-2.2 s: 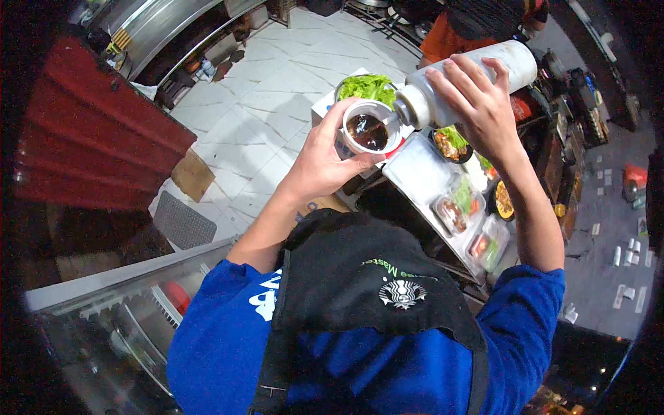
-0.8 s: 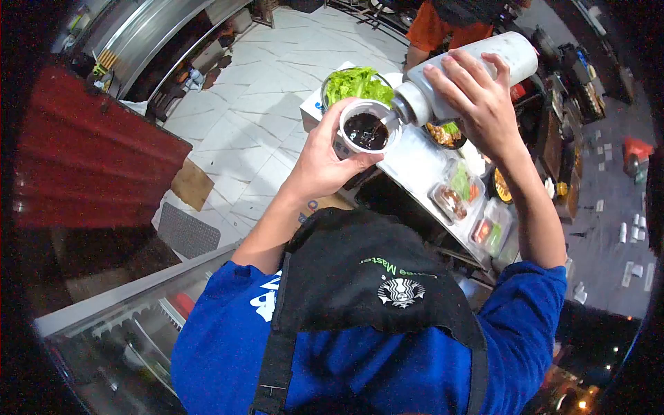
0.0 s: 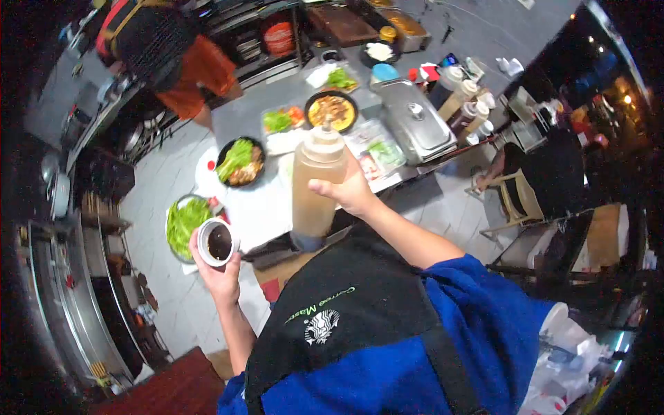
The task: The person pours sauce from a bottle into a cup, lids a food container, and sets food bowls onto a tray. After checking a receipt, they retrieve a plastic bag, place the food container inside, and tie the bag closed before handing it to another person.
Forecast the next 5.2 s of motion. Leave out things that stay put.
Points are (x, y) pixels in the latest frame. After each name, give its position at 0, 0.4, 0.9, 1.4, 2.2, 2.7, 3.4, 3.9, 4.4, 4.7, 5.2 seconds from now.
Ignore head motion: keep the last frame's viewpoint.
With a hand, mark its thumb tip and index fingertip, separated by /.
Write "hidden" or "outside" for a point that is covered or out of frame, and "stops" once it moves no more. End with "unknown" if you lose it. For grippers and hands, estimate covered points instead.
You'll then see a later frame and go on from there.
translucent sauce squeeze bottle: (317, 187) (463, 73) (447, 83) (443, 96) stops
small white sauce cup: (217, 242) (311, 133) (331, 121) (332, 125) (360, 134) (347, 106) (308, 77) (293, 96) stops
left hand: (237, 253)/(199, 227) (331, 139)/(296, 118) (352, 125)/(322, 107) (351, 129)/(320, 113) (372, 142)/(350, 124) (313, 138)/(306, 126) (210, 176)/(208, 173) (217, 183)/(216, 180) (295, 177)/(285, 163) (307, 180)/(296, 165) (305, 178)/(297, 165)
right hand: (310, 188)/(318, 138) (472, 56)/(483, 46) (449, 71)/(461, 59) (450, 86)/(454, 75) (374, 130)/(367, 128) (359, 105)/(357, 101) (318, 75)/(315, 71) (301, 92)/(296, 88) (319, 145)/(317, 141) (330, 183)/(328, 166) (344, 186)/(346, 166)

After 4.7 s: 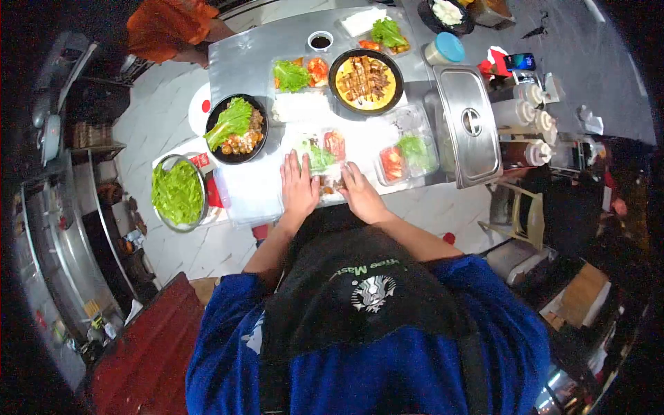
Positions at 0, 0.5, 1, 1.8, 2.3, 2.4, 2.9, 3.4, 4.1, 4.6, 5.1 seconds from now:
clear lidded meal container: (324, 162) (328, 168) (328, 164) (326, 172) (325, 175) (324, 173) (328, 155) (328, 155) hidden hidden hidden
left hand: (317, 177)/(305, 154) (314, 177)/(307, 157) (324, 201)/(328, 178) (332, 163)/(332, 134) (328, 161)/(331, 134) (326, 161)/(330, 135) (379, 239)/(383, 234) (455, 224)/(461, 213) (550, 198)/(546, 197) (531, 144)/(527, 143) (573, 130)/(570, 127)
right hand: (344, 189)/(346, 166) (360, 199)/(368, 176) (356, 192)/(360, 191) (346, 167)/(352, 155) (336, 166)/(349, 143) (346, 183)/(357, 159) (395, 259)/(398, 245) (457, 266)/(459, 258) (530, 253)/(524, 249) (570, 224)/(564, 219) (586, 173)/(580, 172)

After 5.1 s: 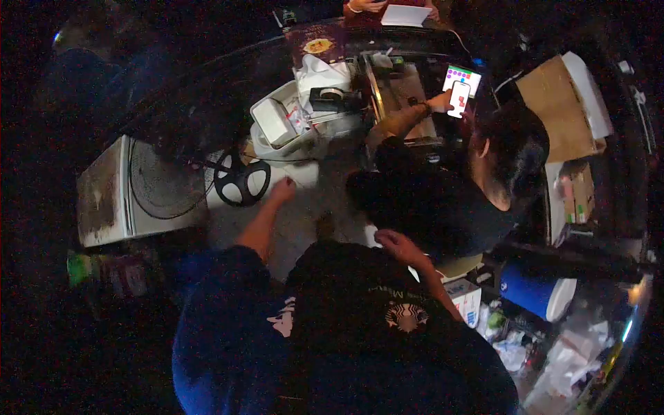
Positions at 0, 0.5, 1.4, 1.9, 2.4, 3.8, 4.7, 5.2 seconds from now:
left hand: (294, 183)/(290, 182) (317, 106)/(319, 86) (331, 102)/(336, 84) (356, 93)/(358, 93) (351, 97)/(355, 97) (356, 101)/(359, 101) (358, 111)/(360, 108) (359, 111)/(365, 110)
right hand: (381, 239)/(378, 234) (356, 98)/(360, 96) (366, 88)/(367, 89) (442, 75)/(447, 76) (495, 48)/(502, 51) (482, 20)/(487, 18) (417, 14)/(424, 17) (413, 30)/(420, 34)

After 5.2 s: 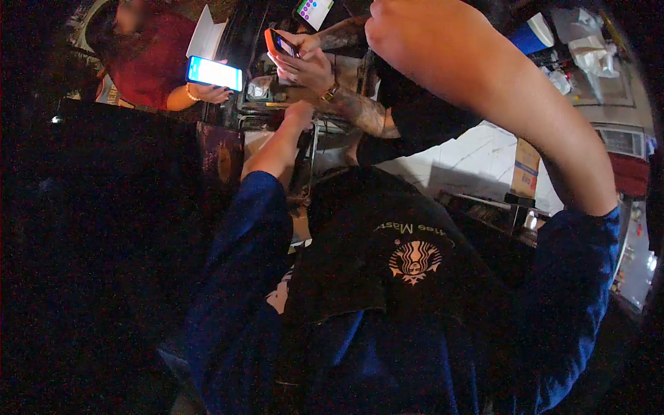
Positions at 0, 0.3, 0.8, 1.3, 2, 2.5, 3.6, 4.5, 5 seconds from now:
strip of clear tape: hidden hidden hidden hidden hidden (595, 196) (588, 239) (575, 247) hidden
strip of clear tape: hidden hidden hidden hidden hidden (629, 126) (603, 165) (588, 192) (586, 187)
left hand: (306, 125)/(306, 116) (305, 121)/(303, 120) (306, 127)/(307, 124) (314, 128)/(312, 124) (507, 168)/(507, 165) (625, 131)/(622, 130) (603, 162)/(601, 162) (591, 187)/(590, 186) (589, 183)/(588, 183)
right hand: (406, 48)/(408, 41) (436, 41)/(438, 32) (470, 31)/(473, 25) (459, 61)/(448, 36) (622, 180)/(621, 179) (598, 204)/(597, 204) (587, 241)/(585, 244) (576, 251)/(574, 251) (575, 247)/(574, 247)

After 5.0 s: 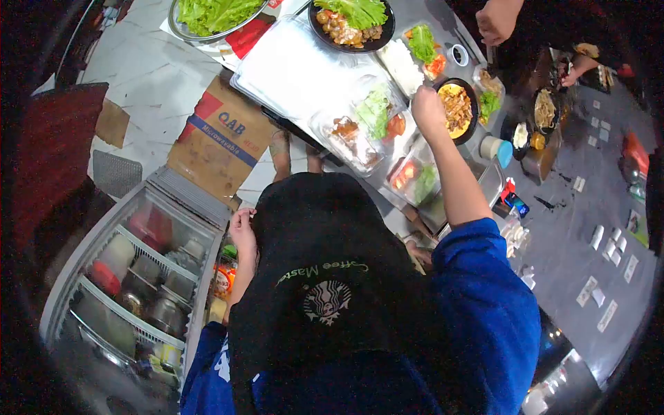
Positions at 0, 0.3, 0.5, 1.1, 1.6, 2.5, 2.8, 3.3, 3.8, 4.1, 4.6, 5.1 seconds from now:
clear lidded meal container: (362, 124) (362, 124) (362, 124) (362, 124) (362, 124) (362, 124) (362, 124) (362, 124) (353, 131) (353, 133) (351, 136) (362, 137)
open container of rice and salad: (413, 58) (413, 58) (413, 58) (413, 58) (413, 58) (430, 43) (431, 47) stops
strip of clear tape: (264, 203) (271, 209) hidden hidden hidden hidden (286, 219) (298, 201) (297, 199) (291, 198) (281, 197) (264, 201)
left hand: (245, 211)/(253, 214) (257, 217)/(264, 219) (258, 223)/(265, 224) (256, 224)/(262, 224) (256, 238)/(262, 237) (272, 236)/(278, 239) (273, 234)/(281, 234) (279, 222)/(286, 223) (277, 221)/(283, 220) (274, 220)/(281, 219) (263, 214)/(270, 213) (246, 203)/(252, 202)
right hand: (421, 97)/(422, 100) (423, 85)/(423, 87) (412, 83)/(413, 85) (410, 78)/(409, 78) (384, 69)/(386, 68) (406, 76)/(411, 75) (406, 77)/(411, 72) (397, 78)/(396, 72) (381, 98)/(385, 92) (379, 104)/(383, 103) (386, 110)/(383, 115) (401, 111)/(389, 115)

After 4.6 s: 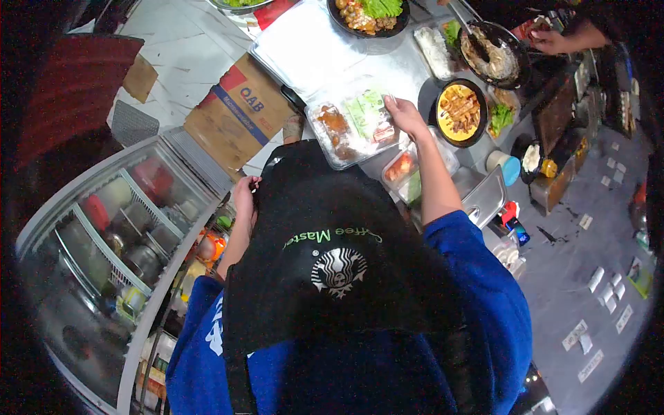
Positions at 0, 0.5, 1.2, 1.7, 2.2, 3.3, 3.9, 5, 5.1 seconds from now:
clear lidded meal container: (352, 122) (360, 123) (369, 106) (356, 106) (362, 105) (354, 118) (354, 117) (365, 118) (364, 119)
strip of clear tape: (270, 166) (253, 166) hidden hidden hidden hidden hidden hidden hidden
left hand: (249, 178)/(256, 180) (235, 164)/(241, 165) (251, 147)/(257, 149) (294, 126)/(288, 118) (323, 122)/(320, 119) (321, 138)/(322, 136) (324, 137)/(326, 135) (331, 140)/(334, 135) (330, 138)/(333, 134)
right hand: (385, 98)/(384, 105) (396, 98)/(388, 103) (401, 91)/(390, 94) (369, 83)/(375, 67) (325, 131)/(321, 102) (318, 154)/(309, 126) (319, 154)/(310, 125) (349, 148)/(386, 139) (346, 147)/(376, 141)

